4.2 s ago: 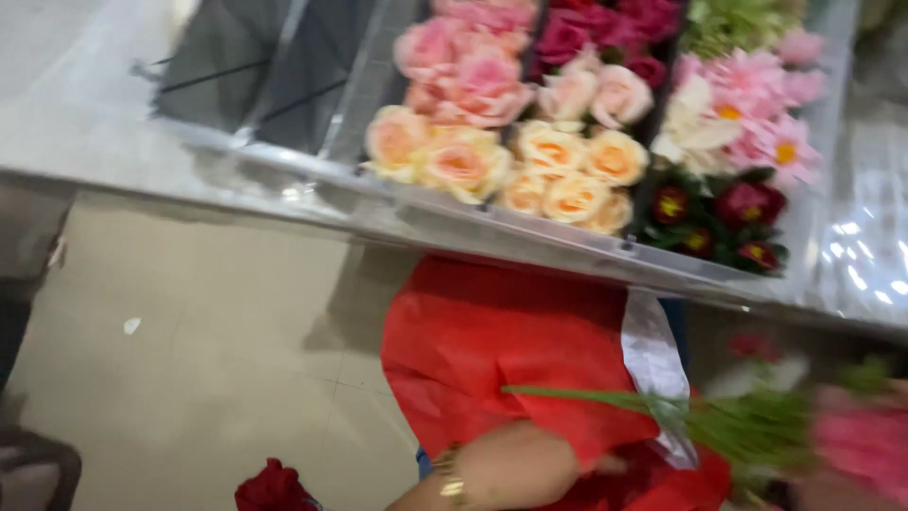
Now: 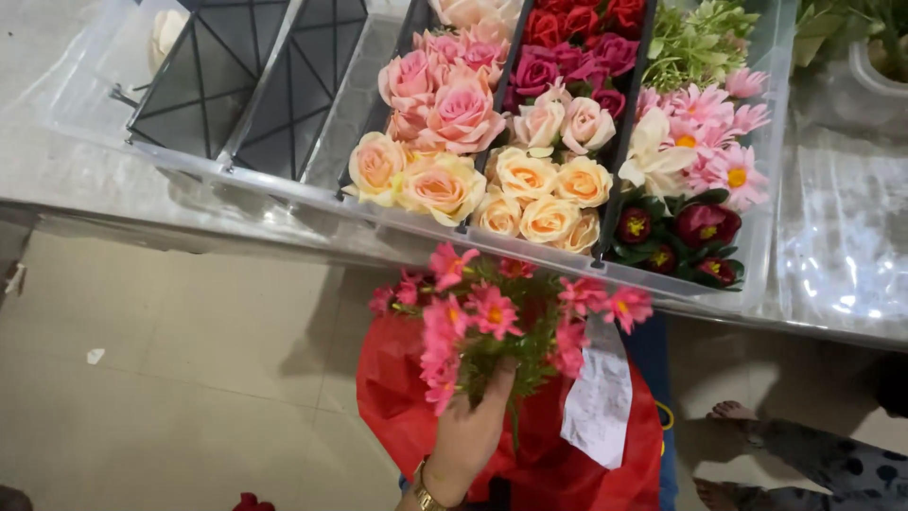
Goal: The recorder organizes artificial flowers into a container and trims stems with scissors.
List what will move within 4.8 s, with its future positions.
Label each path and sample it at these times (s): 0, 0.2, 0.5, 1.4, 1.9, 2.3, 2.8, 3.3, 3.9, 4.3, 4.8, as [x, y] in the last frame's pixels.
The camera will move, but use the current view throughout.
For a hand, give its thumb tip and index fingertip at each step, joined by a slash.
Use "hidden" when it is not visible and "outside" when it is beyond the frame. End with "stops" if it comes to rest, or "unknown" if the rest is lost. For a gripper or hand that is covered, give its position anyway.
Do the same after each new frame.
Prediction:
bunch of pink artificial daisies: [514, 329] [526, 335] [531, 343] [574, 344] [582, 331] [690, 359] [696, 363] [663, 391] [663, 393] [648, 396] [646, 398]
yellow-handled scissors: [664, 417] [664, 417] [664, 417] [664, 417] [664, 417] hidden hidden hidden hidden [673, 434] [677, 460]
small pink daisy sprig: hidden hidden hidden hidden hidden hidden [563, 430] [570, 412] [585, 443] [550, 443] [550, 441]
left hand: [502, 385]/[509, 360] [507, 386]/[506, 370] [508, 373]/[507, 361] [508, 411]/[497, 403] [496, 427]/[481, 428] unknown

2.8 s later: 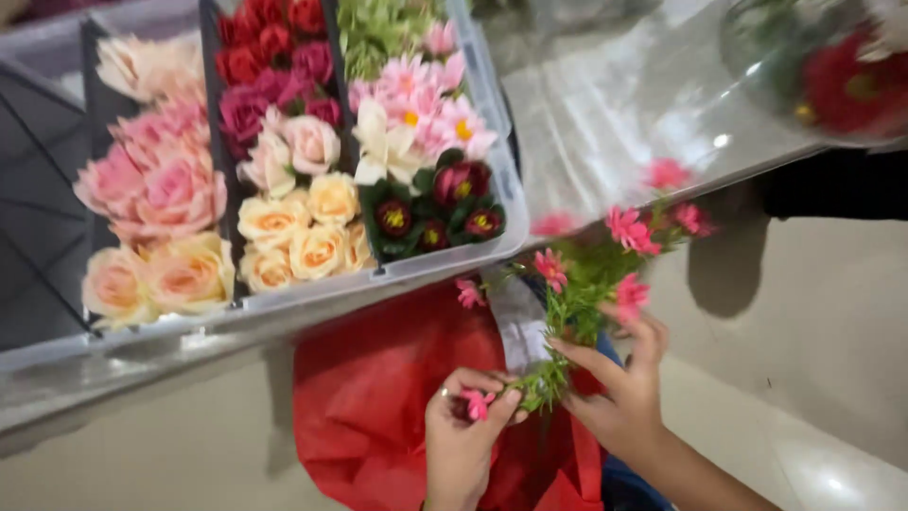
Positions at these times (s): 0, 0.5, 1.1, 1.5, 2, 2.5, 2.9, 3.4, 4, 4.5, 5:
bunch of pink artificial daisies: [589, 291] [572, 327] [571, 330] [561, 337] [555, 341] [541, 340] [546, 335] stops
yellow-handled scissors: hidden hidden hidden [612, 357] [628, 377] [748, 396] [613, 465] [550, 422] [539, 418] [537, 432] [517, 428]
small pink daisy sprig: [497, 400] [493, 382] [515, 405] [490, 416] [486, 416] [474, 412] [484, 382] [477, 396] [465, 394] [458, 395] [456, 397]
left hand: [511, 392]/[500, 388] [484, 391]/[477, 363] [530, 410]/[521, 402] [474, 384]/[504, 405] [506, 434]/[498, 410] [489, 425]/[483, 413] [477, 373]/[468, 389] [487, 387]/[477, 397] [470, 386]/[465, 398] stops
right hand: [564, 378]/[564, 342] [557, 386]/[552, 365] [558, 405]/[549, 382] [618, 373]/[615, 334] [645, 404]/[634, 371] [747, 446]/[759, 397] outside/[643, 499] [577, 466]/[566, 474] [563, 456]/[560, 475] [566, 480]/[558, 483] [527, 476]/[534, 484]

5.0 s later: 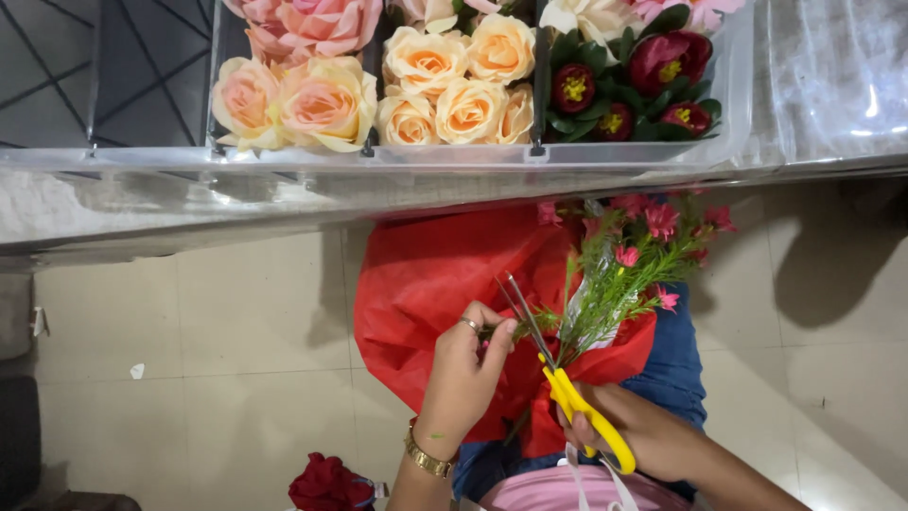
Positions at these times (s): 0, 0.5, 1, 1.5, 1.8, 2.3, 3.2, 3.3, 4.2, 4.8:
bunch of pink artificial daisies: [613, 287] [611, 286] [610, 285] [618, 291] [618, 291] [618, 291] [642, 283] [634, 279] [616, 290] [608, 285]
yellow-handled scissors: [553, 372] [550, 363] [547, 360] [576, 343] [617, 387] [708, 391] [750, 303] [729, 288] [677, 296] [707, 312]
small pink daisy sprig: [501, 332] [497, 329] [493, 329] [480, 321] [499, 295] [505, 292] [505, 292] [505, 292] hidden hidden
small pink daisy sprig: hidden hidden hidden hidden hidden hidden hidden hidden [502, 276] [487, 310]
left hand: [511, 325]/[504, 333] [507, 322]/[502, 331] [505, 322]/[498, 336] [480, 312]/[481, 324] [486, 298]/[497, 289] [499, 302]/[503, 273] [609, 309]/[604, 274] [597, 312]/[594, 285] [536, 312]/[527, 293] [524, 294]/[524, 284]
right hand: [563, 418]/[565, 426] [571, 397]/[560, 420] [570, 396]/[555, 417] [606, 386]/[598, 407] [693, 450]/[647, 446] [802, 440]/[729, 422] [650, 326]/[670, 309] [631, 318]/[657, 299] [612, 330]/[630, 316] [601, 342]/[622, 322]

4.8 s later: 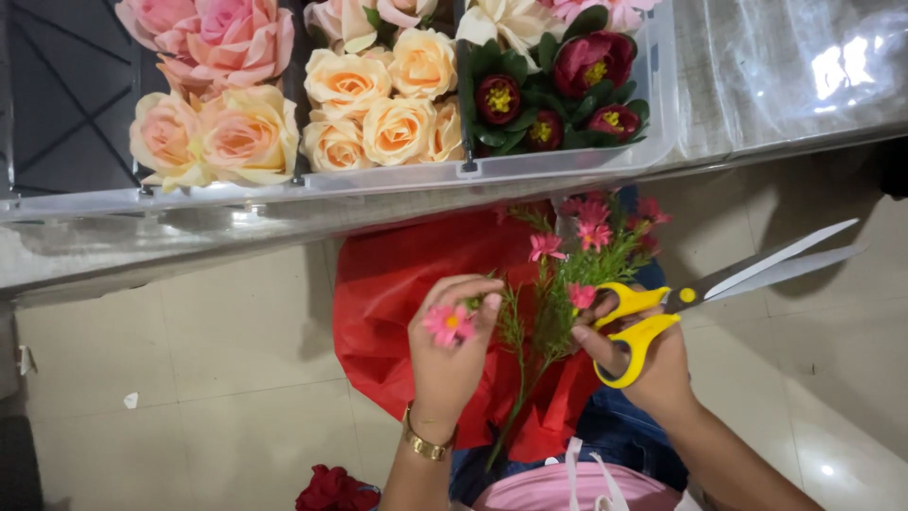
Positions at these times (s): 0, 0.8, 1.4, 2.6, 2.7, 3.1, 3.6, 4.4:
bunch of pink artificial daisies: [579, 281] [575, 283] [575, 283] [580, 304] [580, 304] [580, 304] [580, 304] [591, 301]
yellow-handled scissors: [681, 298] [559, 387] [560, 379] [663, 361] [679, 360] [688, 339] [735, 298] [682, 344]
small pink daisy sprig: [460, 318] [433, 319] [441, 326] [474, 303] [485, 294] [502, 290] hidden hidden
left hand: [496, 298]/[495, 288] [451, 308]/[445, 304] [465, 308]/[456, 303] [481, 317]/[481, 303] [488, 322]/[490, 309] [486, 316]/[499, 310] [550, 291]/[570, 270] [556, 308]/[562, 281]
right hand: [580, 336]/[600, 315] [605, 438]/[572, 437] [617, 427]/[584, 439] [742, 421]/[646, 415] [732, 407]/[669, 425] [762, 387]/[688, 417] [801, 373]/[669, 364] [761, 393]/[675, 405]

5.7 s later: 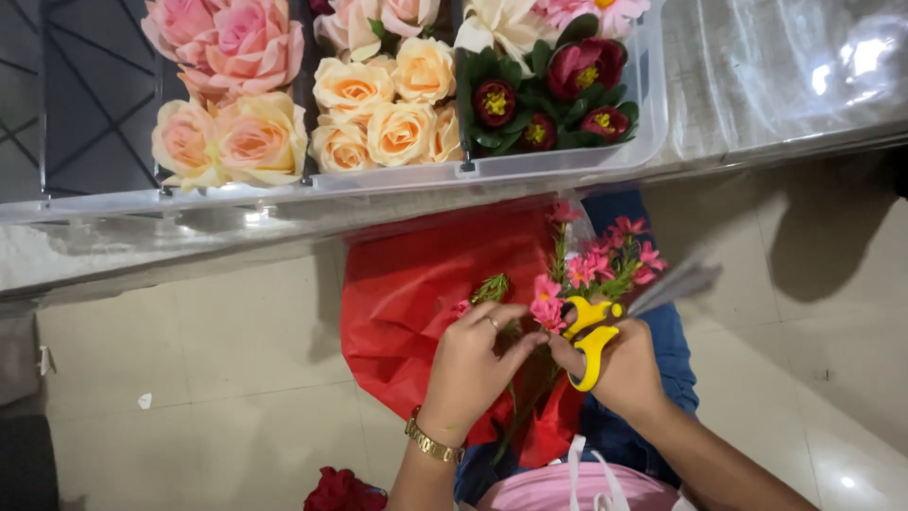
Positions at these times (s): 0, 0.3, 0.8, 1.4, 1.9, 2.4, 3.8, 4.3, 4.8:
bunch of pink artificial daisies: [585, 291] [584, 293] [576, 299] [549, 305] [558, 309] [557, 305] [557, 305] [574, 296] [575, 310]
yellow-handled scissors: [613, 312] [612, 324] [594, 402] [579, 429] [529, 411] [532, 385] [645, 359] [684, 337] [646, 371]
small pink daisy sprig: [548, 315] [540, 323] [512, 363] [448, 389] [475, 425] [444, 407] [491, 293] stops
small pink daisy sprig: hidden hidden [505, 278] [505, 278] [505, 278] [505, 278] [505, 278] [543, 297] [546, 275]
left hand: [540, 341]/[522, 313] [534, 355]/[526, 329] [485, 356]/[504, 333] [464, 373]/[450, 365] [494, 406]/[474, 407] [465, 391]/[455, 390] [522, 302]/[498, 258] [543, 294]/[544, 277] [538, 293]/[533, 270]
right hand: [554, 345]/[564, 328] [549, 349]/[562, 330] [629, 468]/[612, 438] [631, 475]/[623, 476] [568, 456]/[561, 458] [570, 434]/[571, 453] [758, 397]/[668, 453] [805, 374]/[688, 444] [757, 404]/[676, 465]

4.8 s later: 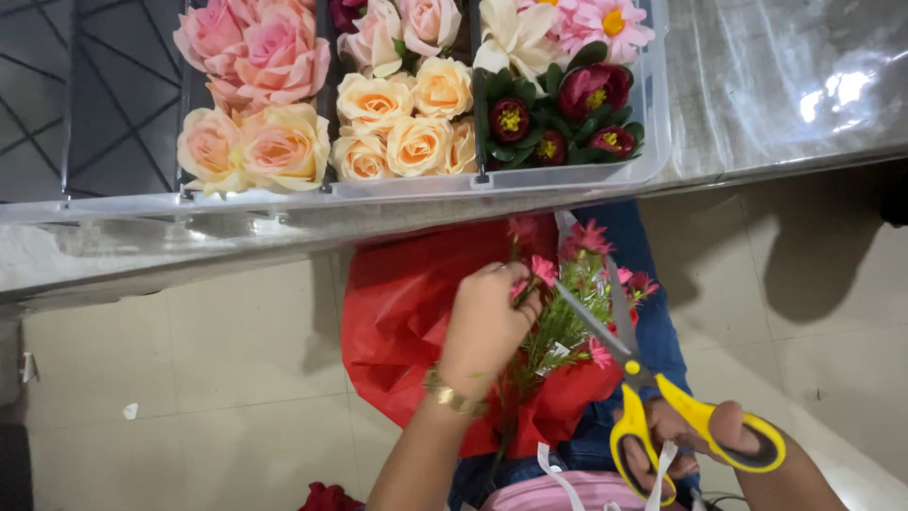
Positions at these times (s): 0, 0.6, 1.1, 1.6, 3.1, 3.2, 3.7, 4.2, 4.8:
yellow-handled scissors: [636, 372] [576, 419] [561, 396] [546, 393] [609, 388] [598, 397] [605, 382] [555, 367] [596, 351]
small pink daisy sprig: [539, 275] [450, 306] [483, 376] [462, 386] hidden hidden hidden [472, 289] [472, 289]
small pink daisy sprig: hidden [513, 232] [513, 232] [513, 232] [534, 235] [525, 239] [534, 246] [494, 321] [446, 322]
left hand: [531, 295]/[526, 272] [473, 300]/[457, 295] [506, 382]/[494, 373] [479, 390]/[474, 384] [528, 259]/[514, 250] [522, 257]/[510, 250] [536, 267]/[518, 244] [508, 329]/[501, 313] [449, 332]/[435, 318]
right hand: [742, 402]/[666, 464] [656, 426]/[633, 482] [621, 426]/[600, 456] [584, 435]/[584, 438] [645, 419]/[637, 455] [640, 430]/[625, 466] [688, 417]/[621, 458] [638, 393]/[577, 445] [672, 404]/[611, 428]

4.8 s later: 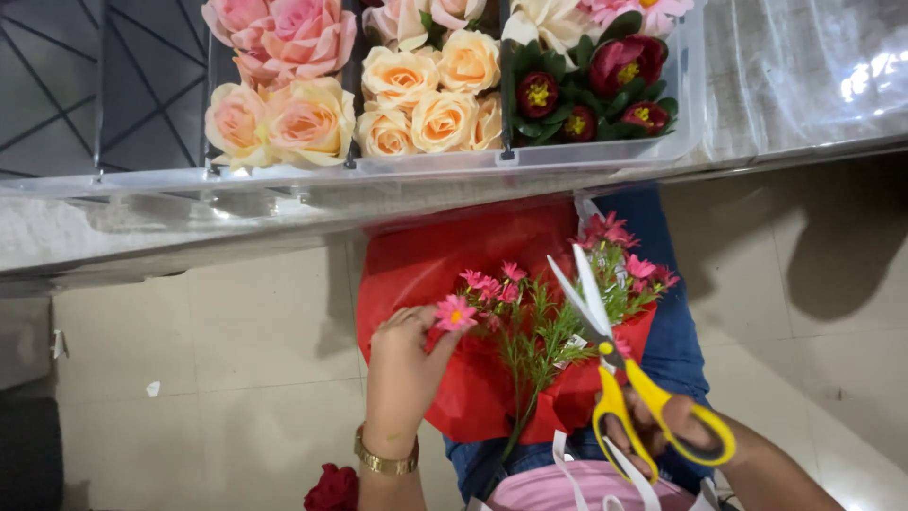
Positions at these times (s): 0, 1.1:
bunch of pink artificial daisies: [585, 312] [612, 296]
yellow-handled scissors: [610, 352] [733, 320]
small pink daisy sprig: [461, 317] [477, 290]
left hand: [463, 326]/[450, 312] [585, 287]/[580, 279]
right hand: [686, 408]/[622, 430] [841, 385]/[714, 417]

